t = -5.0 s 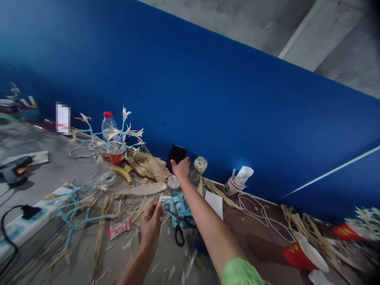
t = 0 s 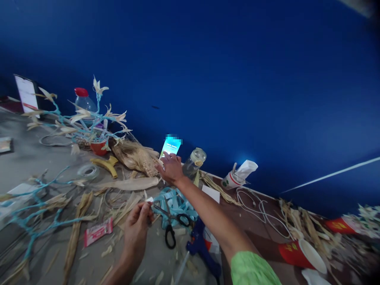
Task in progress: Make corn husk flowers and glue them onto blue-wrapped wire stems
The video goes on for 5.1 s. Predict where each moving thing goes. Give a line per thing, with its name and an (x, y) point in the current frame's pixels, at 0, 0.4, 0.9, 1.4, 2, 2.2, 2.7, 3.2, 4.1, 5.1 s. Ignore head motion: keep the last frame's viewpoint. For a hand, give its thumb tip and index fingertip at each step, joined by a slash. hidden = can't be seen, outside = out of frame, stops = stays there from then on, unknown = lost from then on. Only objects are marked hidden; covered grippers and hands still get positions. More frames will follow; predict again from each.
small white corn husk petal: (149, 199) (150, 200) (151, 200) (151, 200) (156, 204) (155, 203) (154, 199) (161, 210) (167, 216) (177, 233)
left hand: (149, 204)/(151, 207) (150, 204)/(153, 207) (150, 203)/(152, 206) (150, 204)/(153, 207) (153, 206)/(155, 216) (153, 206)/(155, 213) (153, 207)/(155, 208) (164, 216)/(164, 216) (171, 221)/(168, 217) (178, 235)/(176, 237)
right hand: (155, 166)/(160, 161) (159, 176)/(163, 170) (157, 173)/(162, 163) (162, 174)/(165, 166) (163, 174)/(167, 168) (163, 176)/(167, 169) (174, 203)/(173, 199) (167, 221)/(167, 215) (172, 219)/(172, 225) (182, 218)/(181, 223)

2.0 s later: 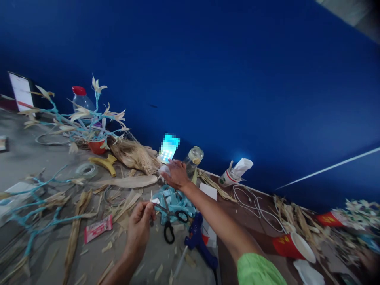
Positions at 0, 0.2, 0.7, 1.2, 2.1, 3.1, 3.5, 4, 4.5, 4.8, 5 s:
small white corn husk petal: (154, 200) (154, 200) (153, 196) (160, 207) (166, 212) (175, 228) (174, 224) (162, 212) (161, 203) (159, 200) (158, 201)
left hand: (152, 203)/(153, 212) (152, 202)/(153, 209) (152, 203)/(153, 205) (163, 211)/(163, 212) (169, 216)/(167, 213) (176, 230)/(174, 232) (175, 226)/(173, 224) (168, 213)/(166, 208) (164, 210)/(160, 206) (159, 206)/(155, 205) (160, 206)/(155, 204)
right hand: (161, 172)/(166, 166) (162, 174)/(165, 167) (172, 199)/(171, 196) (166, 217)/(165, 211) (171, 214)/(171, 220) (180, 213)/(179, 218) (187, 207)/(181, 212) (186, 207)/(182, 208) (197, 204)/(195, 216) (200, 203)/(195, 203) (198, 204)/(194, 201)

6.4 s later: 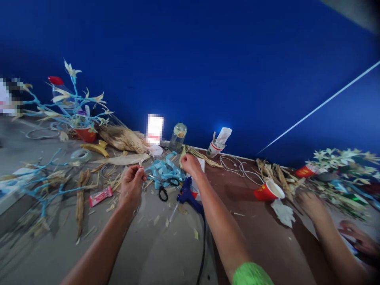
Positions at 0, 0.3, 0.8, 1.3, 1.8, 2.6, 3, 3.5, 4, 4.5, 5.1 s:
small white corn husk petal: (141, 165) (136, 166) (131, 165) (151, 171) (164, 181) (145, 171) (145, 167) (149, 171) hidden hidden hidden
long flat pale corn husk: (128, 160) (128, 160) (128, 160) (131, 142) (126, 159) stops
short tapered corn husk piece: hidden hidden hidden hidden hidden (143, 151) (163, 172) (164, 170) (165, 168) (166, 172) (168, 173)
left hand: (144, 168)/(142, 169) (140, 167)/(137, 169) (133, 167)/(133, 170) (152, 179)/(152, 179) (160, 187)/(162, 187) (145, 177)/(145, 179) (148, 171)/(143, 172) (159, 175)/(157, 174) (158, 172)/(154, 174) (157, 174)/(153, 175) (161, 175)/(158, 177)
right hand: (182, 159)/(181, 161) (155, 161)/(155, 160) (142, 159)/(142, 159) (144, 155)/(144, 157) (136, 168)/(134, 157) (151, 155)/(146, 155) (177, 173)/(168, 171) (175, 174)/(167, 171) (168, 178)/(170, 169) (165, 175)/(165, 180) (169, 171)/(168, 173)

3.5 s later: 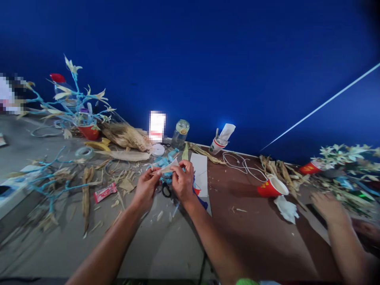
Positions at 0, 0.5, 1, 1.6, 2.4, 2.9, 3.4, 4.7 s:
small white corn husk petal: (152, 168) hidden hidden hidden (154, 166) (152, 166) (150, 166) (163, 173)
short tapered corn husk piece: (167, 167) (168, 165) (169, 169) (170, 170) (173, 169) (165, 171) (176, 167) (159, 187)
right hand: (178, 171)/(170, 168) (171, 175)/(173, 165) (168, 171)/(168, 176) (171, 168)/(170, 170) (181, 163)/(180, 167) (176, 166)/(173, 167) (182, 162)/(180, 165) (162, 178)/(161, 169)

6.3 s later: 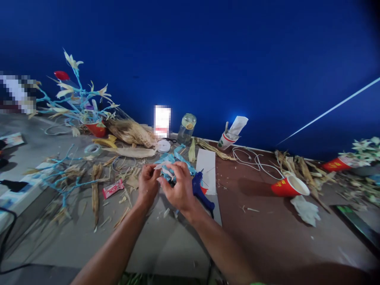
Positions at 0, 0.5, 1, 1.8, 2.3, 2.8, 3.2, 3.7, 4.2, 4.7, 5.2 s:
small white corn husk petal: (164, 169) hidden hidden (160, 163) (159, 163) (163, 163) (165, 164) hidden hidden hidden hidden
short tapered corn husk piece: (166, 173) (175, 166) (175, 167) stops
left hand: (161, 168)/(160, 168) (165, 168)/(163, 171) (164, 167)/(162, 169) (164, 168)/(164, 171) (164, 167)/(163, 171) (164, 167)/(164, 170) (166, 169)/(166, 172) (167, 169)/(167, 174) (166, 169)/(166, 173) (167, 170)/(167, 173) (167, 170)/(166, 176)
right hand: (162, 178)/(165, 166) (176, 167)/(176, 168) (178, 167)/(177, 168) (180, 166)/(179, 168) stops

